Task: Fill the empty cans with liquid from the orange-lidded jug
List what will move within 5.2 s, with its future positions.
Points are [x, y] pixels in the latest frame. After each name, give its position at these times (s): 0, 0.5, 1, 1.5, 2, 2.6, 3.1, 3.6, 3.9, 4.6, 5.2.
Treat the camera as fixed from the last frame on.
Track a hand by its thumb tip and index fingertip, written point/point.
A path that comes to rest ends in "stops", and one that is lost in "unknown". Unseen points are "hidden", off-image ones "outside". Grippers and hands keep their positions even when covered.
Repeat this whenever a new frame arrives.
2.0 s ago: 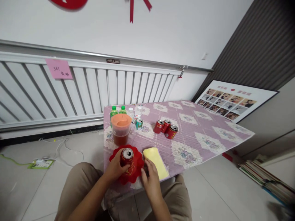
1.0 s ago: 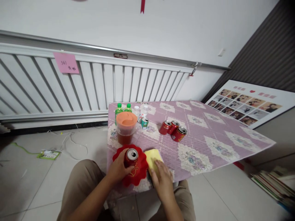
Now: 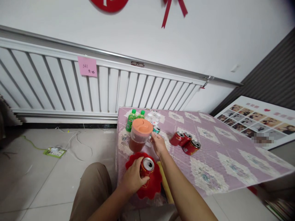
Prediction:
clear jug with orange lid: [140, 134] [163, 129] [173, 149] [193, 187] [185, 184] [177, 180] [175, 179] [175, 178] [176, 178] [177, 177] [177, 175]
right hand: [151, 131]/[152, 137] [176, 125]/[175, 134] unknown

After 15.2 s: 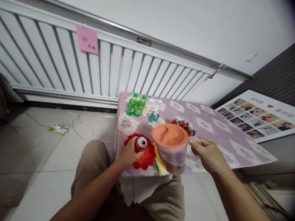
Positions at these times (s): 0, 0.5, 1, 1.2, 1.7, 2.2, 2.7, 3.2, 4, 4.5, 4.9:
red drink can: [140, 145] [140, 146] [140, 147] [140, 147] [140, 146] [139, 142] [143, 146] [149, 148] [148, 144] [148, 148] [157, 155]
clear jug with orange lid: [171, 147] [177, 130] [163, 122] [160, 123] stops
folded yellow cloth: [160, 163] [160, 163] [160, 163] [160, 163] [160, 163] [160, 163] [164, 154] [161, 156] [163, 179] [165, 155] [178, 163]
left hand: [140, 152]/[139, 137] [141, 153]/[139, 138] [140, 153]/[138, 138] [140, 153]/[139, 139] [141, 153]/[139, 138] [142, 150]/[138, 136] [145, 152]/[143, 138] [153, 157]/[149, 140] [153, 149]/[145, 134] [151, 154]/[145, 138] [160, 163]/[158, 145]
right hand: [186, 138]/[193, 148] [196, 129]/[194, 138] [178, 124]/[174, 127] [173, 125]/[169, 129] [177, 135]/[177, 134] [168, 158]/[165, 158] [161, 162]/[159, 150] [159, 161]/[160, 148] [173, 173]/[163, 162] [159, 166]/[159, 154] [158, 169]/[162, 151]

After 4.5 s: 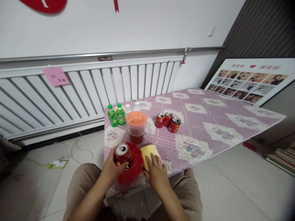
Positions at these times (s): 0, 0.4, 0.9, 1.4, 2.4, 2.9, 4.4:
red drink can: [124, 155] [136, 159] [159, 145] [167, 132] [167, 127] stops
folded yellow cloth: [150, 156] [154, 161] stops
left hand: [126, 161]/[121, 146] [137, 168]/[134, 148] [142, 163]/[138, 146] [130, 172]/[130, 162] [132, 170]/[133, 163] [132, 169]/[133, 162] [114, 138]/[115, 135]
right hand: [149, 170]/[146, 156] [141, 174]/[141, 152] [154, 151]/[161, 140] [163, 136]/[170, 132] [165, 134]/[167, 134] [166, 135]/[167, 138] [164, 147]/[166, 148]

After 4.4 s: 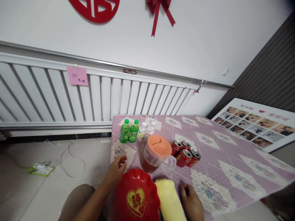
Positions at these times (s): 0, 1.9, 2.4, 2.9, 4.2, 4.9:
teal drink can: hidden hidden hidden [147, 141] [135, 187] [144, 204]
right hand: [181, 186]/[181, 187] [182, 186]/[181, 189] [182, 185]/[182, 190] [182, 185]/[181, 189] [182, 190]/[182, 186] outside/[147, 194]

